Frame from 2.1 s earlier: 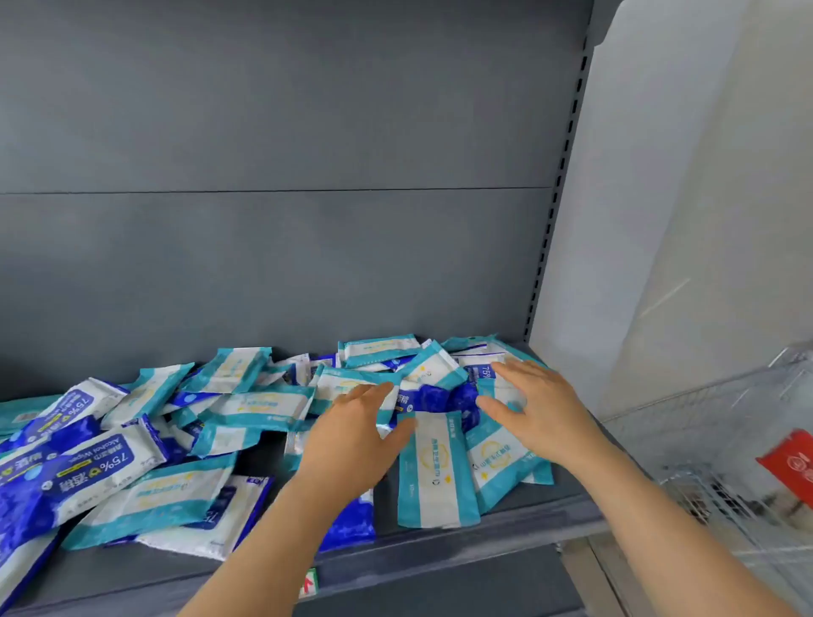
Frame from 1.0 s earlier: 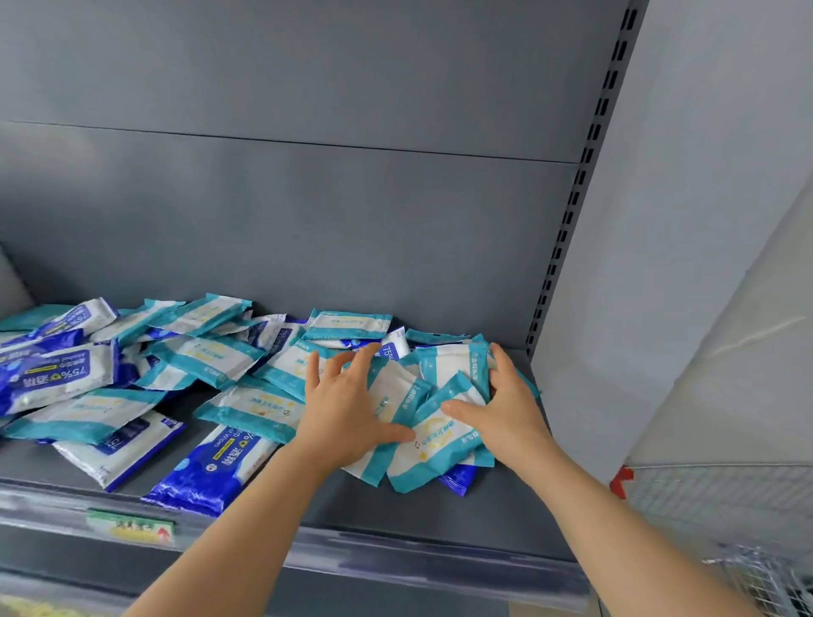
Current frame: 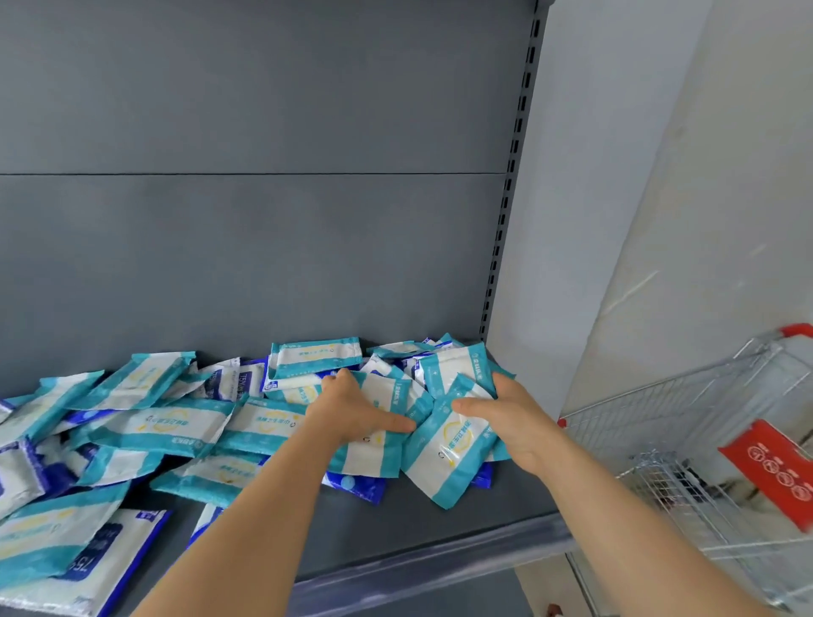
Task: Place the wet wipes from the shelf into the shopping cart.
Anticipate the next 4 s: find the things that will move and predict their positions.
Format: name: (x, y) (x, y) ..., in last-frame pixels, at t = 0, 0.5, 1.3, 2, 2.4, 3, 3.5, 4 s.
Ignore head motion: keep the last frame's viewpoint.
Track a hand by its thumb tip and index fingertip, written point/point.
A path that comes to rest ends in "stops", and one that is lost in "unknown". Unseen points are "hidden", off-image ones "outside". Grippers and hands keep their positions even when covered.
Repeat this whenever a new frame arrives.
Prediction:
bunch of teal and white wet wipe packs: (426, 417) (453, 385) (544, 337) (483, 445) (540, 408) (757, 390) (676, 434) (621, 503)
left hand: (418, 425)/(356, 386) (450, 382)/(398, 349) (525, 318)/(464, 288) (473, 429)/(401, 414) (530, 389)/(461, 365) (762, 377)/(690, 355) (680, 422)/(633, 413) (623, 485)/(587, 481)
right hand: (450, 405)/(452, 382) (491, 371)/(488, 347) (561, 324)/(552, 305) (507, 415)/(504, 397) (565, 386)/(562, 368) (789, 379)/(776, 365) (702, 426)/(695, 420) (636, 492)/(630, 490)

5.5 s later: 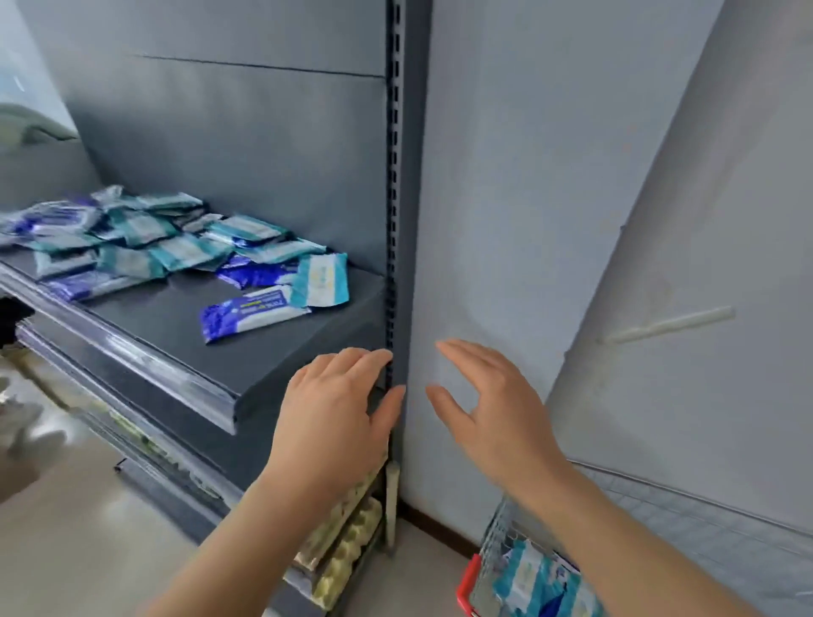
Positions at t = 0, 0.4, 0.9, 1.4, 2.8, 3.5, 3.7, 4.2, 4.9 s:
bunch of teal and blue wet wipe packs: (282, 282) (282, 282) (282, 282) (277, 279) (274, 249) (268, 263) (273, 270) (275, 284) (266, 284)
left hand: (401, 388)/(389, 357) (149, 311)/(152, 282) (215, 249)/(216, 229) (262, 261)/(273, 257) (250, 257)/(234, 245) (246, 244)/(234, 247) (249, 258)/(271, 243) (267, 267)/(269, 264) (261, 265)/(286, 232)
right hand: (428, 385)/(435, 339) (194, 316)/(216, 274) (220, 301)/(293, 255) (236, 296)/(300, 271) (299, 260)/(305, 240) (279, 279)/(344, 246) (285, 282)/(361, 241) (267, 300)/(329, 276) (270, 299)/(331, 260)

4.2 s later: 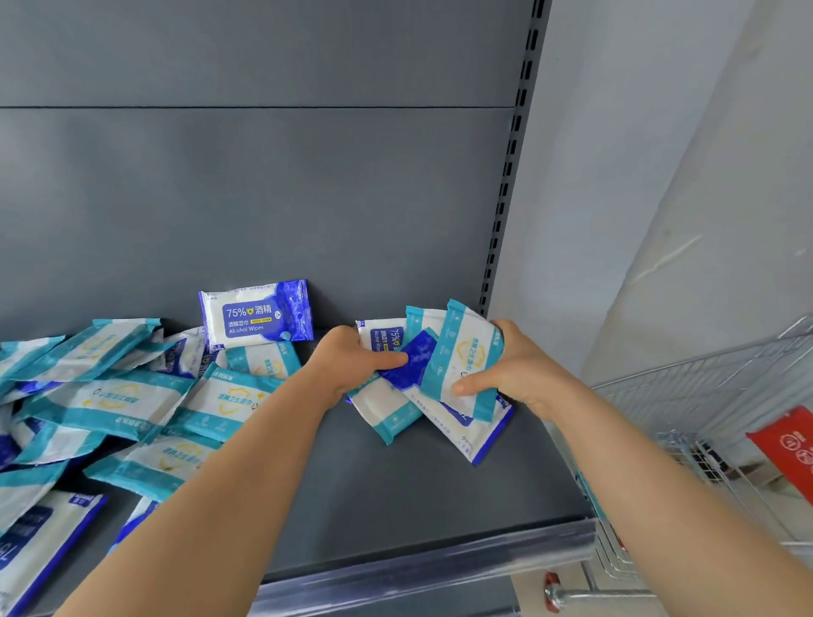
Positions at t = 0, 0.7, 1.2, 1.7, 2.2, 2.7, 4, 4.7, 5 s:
bunch of teal and blue wet wipe packs: (432, 375) (535, 377) (783, 410) (691, 438) (637, 502) (631, 532) outside hidden hidden
left hand: (407, 361)/(391, 357) (528, 359)/(491, 309) (786, 397)/(730, 352) (692, 421)/(660, 403) (639, 489)/(614, 471) (629, 512)/(603, 501) (574, 434)/(527, 400) (205, 400)/(174, 371) (184, 398)/(159, 361)
right hand: (450, 398)/(473, 337) (555, 389)/(589, 316) (806, 411)/outside (711, 431)/(711, 403) (656, 492)/(651, 474) (648, 512)/(643, 501) (610, 420)/(574, 358) (294, 347)/(288, 309) (275, 334)/(276, 303)

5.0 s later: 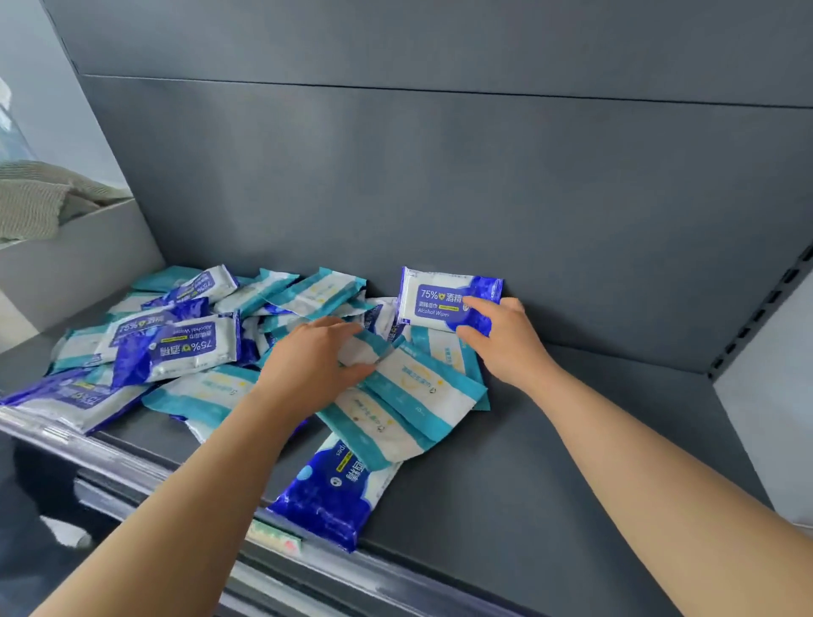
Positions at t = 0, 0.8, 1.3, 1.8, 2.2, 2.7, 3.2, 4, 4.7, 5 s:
bunch of wipe packs with blue pack on top: (409, 375) (386, 375) (396, 375) (402, 394) (400, 407) (445, 427) (446, 443) (462, 411) (650, 422) outside
left hand: (375, 360)/(363, 320) (338, 337)/(336, 333) (358, 375)/(364, 339) (372, 369)/(334, 348) (365, 399)/(368, 390) (411, 485)/(413, 401) (406, 413)/(349, 371) (466, 404)/(442, 378) (669, 416)/(637, 372) outside
right hand: (461, 327)/(468, 296) (414, 397)/(440, 386) (431, 397)/(477, 368) (433, 431)/(474, 420) (427, 401)/(499, 375) (503, 430)/(554, 394) (505, 460)/(544, 415) (490, 413)/(521, 383) (721, 444)/(766, 417) outside

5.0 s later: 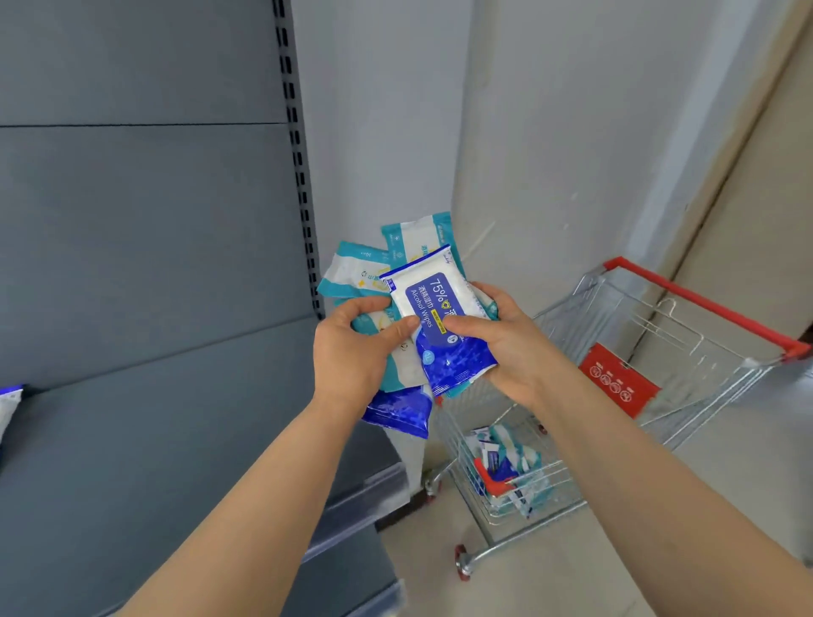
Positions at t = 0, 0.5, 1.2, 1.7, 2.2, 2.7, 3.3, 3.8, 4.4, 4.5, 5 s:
bunch of wipe packs with blue pack on top: (413, 324) (543, 339) (497, 398) (476, 434) (475, 435) (475, 435) hidden hidden hidden hidden hidden
left hand: (416, 315)/(391, 299) (554, 328)/(533, 322) (501, 387)/(488, 387) (480, 427)/(467, 425) (485, 398)/(473, 397) (496, 331)/(476, 327) (259, 517)/(186, 500) outside outside outside outside
right hand: (439, 321)/(455, 289) (567, 331)/(567, 313) (511, 389)/(510, 382) (486, 423)/(486, 417) (498, 395)/(493, 392) (501, 326)/(486, 315) (298, 477)/(247, 429) outside outside outside outside

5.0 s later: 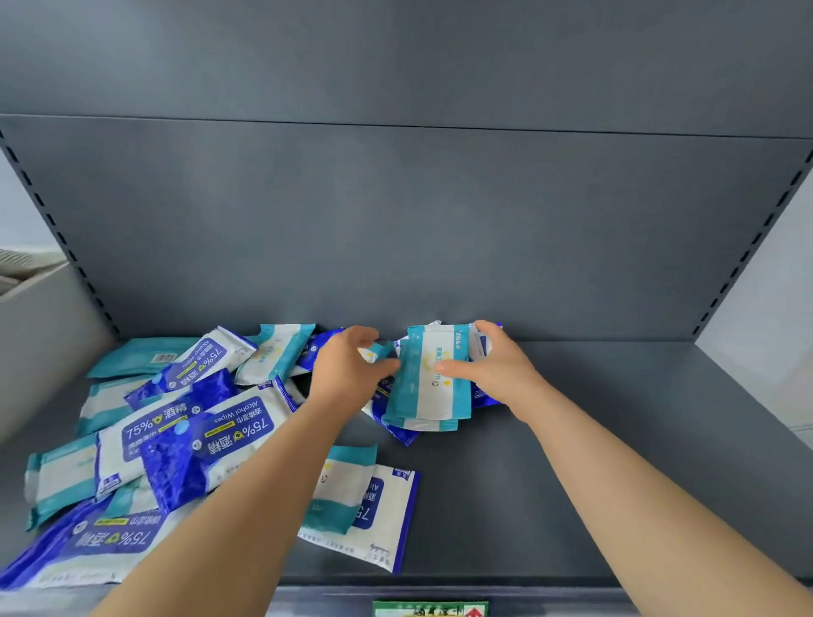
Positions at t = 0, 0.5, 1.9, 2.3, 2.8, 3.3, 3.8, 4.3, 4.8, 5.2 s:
stack of wipe packs with teal pack on top: (432, 377) (441, 386) (492, 364) (588, 377) outside outside outside outside outside outside
left hand: (394, 355)/(373, 329) (377, 366)/(379, 345) (472, 357)/(439, 345) (564, 367)/(527, 343) outside outside outside outside/(796, 551) (806, 592)/(766, 570) outside
right hand: (431, 366)/(461, 329) (458, 362)/(485, 331) (497, 354)/(500, 331) (597, 370)/(603, 343) outside outside outside outside outside outside

